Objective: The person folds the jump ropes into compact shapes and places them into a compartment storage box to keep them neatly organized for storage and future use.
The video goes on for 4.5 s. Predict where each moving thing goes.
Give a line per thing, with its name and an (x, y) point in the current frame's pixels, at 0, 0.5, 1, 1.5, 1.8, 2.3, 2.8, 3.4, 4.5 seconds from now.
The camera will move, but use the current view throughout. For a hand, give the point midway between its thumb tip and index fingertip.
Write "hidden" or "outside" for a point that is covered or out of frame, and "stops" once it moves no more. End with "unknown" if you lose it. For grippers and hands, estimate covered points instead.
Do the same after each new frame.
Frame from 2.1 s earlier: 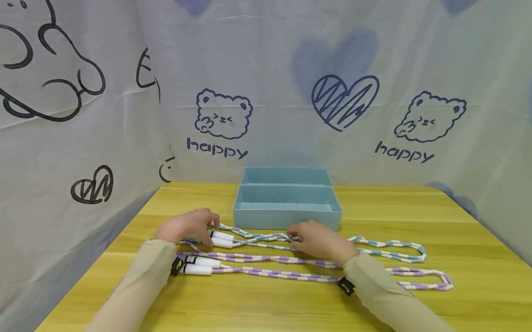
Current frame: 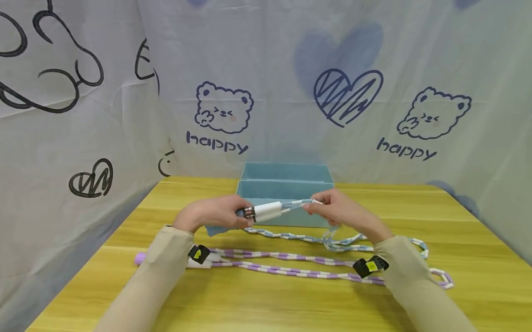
blue and white beaded jump rope: (287, 210) (286, 193) (282, 185) (292, 183) (301, 187) (304, 203) (299, 213) (297, 200) (288, 185)
left hand: (251, 222) (244, 212) (225, 205) (277, 204) (287, 206) (295, 208) (283, 222) (275, 212) (274, 196)
right hand: (305, 210) (338, 192) (345, 185) (320, 179) (303, 190) (287, 206) (297, 210) (317, 184) (301, 197)

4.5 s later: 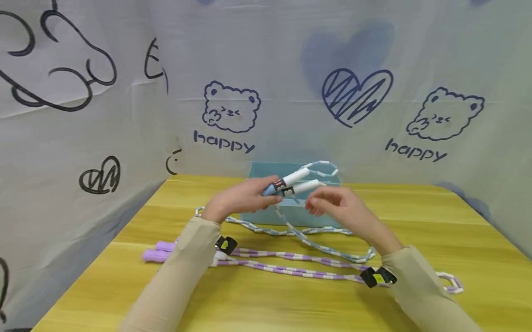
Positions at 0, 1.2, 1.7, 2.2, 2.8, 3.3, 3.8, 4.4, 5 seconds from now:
blue and white beaded jump rope: (295, 186) (296, 197) (301, 203) (301, 204) (306, 208) (311, 208) (312, 224) (317, 218) (313, 204)
left hand: (281, 196) (280, 210) (287, 216) (280, 210) (281, 211) (285, 215) (290, 223) (301, 210) (294, 209)
right hand: (308, 199) (294, 228) (288, 224) (292, 230) (343, 211) (358, 184) (354, 186) (347, 195) (343, 198)

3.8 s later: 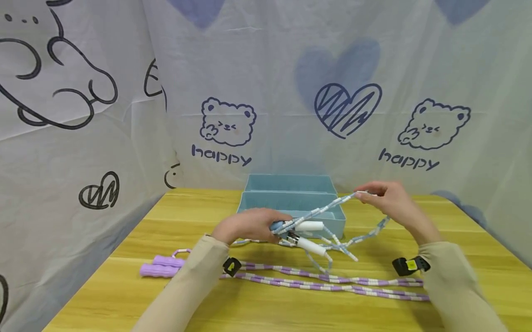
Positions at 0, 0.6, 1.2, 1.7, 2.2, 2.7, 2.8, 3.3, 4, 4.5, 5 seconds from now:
blue and white beaded jump rope: (308, 233) (313, 227) (308, 212) (305, 199) (292, 190) (289, 196) (289, 196) (295, 202) (294, 217) (306, 217) (307, 219)
left hand: (285, 232) (296, 219) (289, 218) (286, 207) (279, 190) (275, 196) (274, 198) (278, 208) (296, 217) (288, 217) (290, 220)
right hand: (348, 194) (342, 203) (338, 207) (333, 222) (314, 239) (311, 249) (308, 249) (294, 239) (297, 210) (320, 198) (330, 190)

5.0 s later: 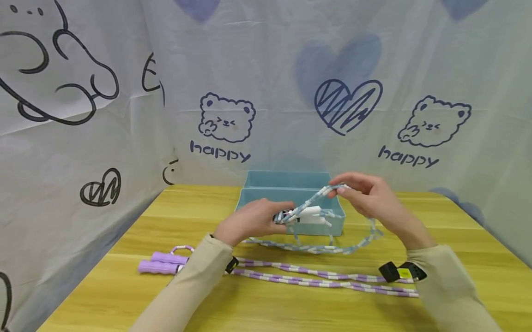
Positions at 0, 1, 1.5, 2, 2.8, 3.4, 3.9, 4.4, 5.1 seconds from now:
blue and white beaded jump rope: (306, 216) (321, 220) (312, 213) (311, 203) (286, 183) (282, 185) (292, 195) (294, 206) (301, 206)
left hand: (289, 217) (303, 217) (294, 210) (291, 201) (275, 174) (272, 178) (279, 196) (285, 214) (277, 211)
right hand: (329, 187) (338, 190) (340, 195) (345, 192) (329, 214) (317, 232) (307, 220) (300, 213) (318, 196)

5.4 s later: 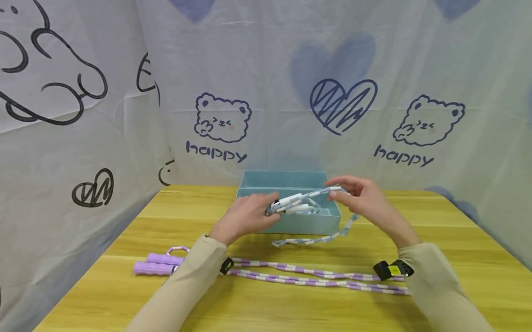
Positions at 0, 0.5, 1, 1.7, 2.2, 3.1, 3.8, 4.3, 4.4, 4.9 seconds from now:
blue and white beaded jump rope: (297, 205) (300, 210) (300, 213) (312, 215) (314, 217) (303, 192) (291, 182) (289, 185) (289, 187) (296, 198)
left hand: (272, 211) (277, 210) (275, 211) (296, 211) (296, 211) (285, 193) (279, 180) (276, 183) (275, 185) (280, 196)
right hand: (323, 189) (330, 193) (338, 189) (347, 193) (348, 196) (338, 207) (326, 223) (317, 239) (314, 239) (309, 217)

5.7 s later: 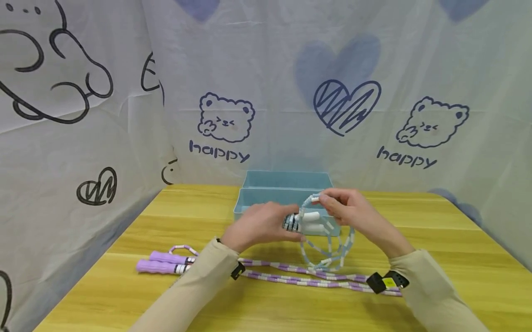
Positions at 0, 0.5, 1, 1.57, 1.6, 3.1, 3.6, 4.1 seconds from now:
blue and white beaded jump rope: (314, 226) (315, 225) (317, 226) (319, 226) (319, 226) (294, 188) (284, 180) (282, 182)
left hand: (298, 228) (300, 223) (299, 221) (308, 214) (309, 214) (282, 182) (273, 171) (272, 174)
right hand: (313, 199) (319, 200) (331, 197) (333, 199) (333, 199) (337, 214) (329, 225) (323, 221)

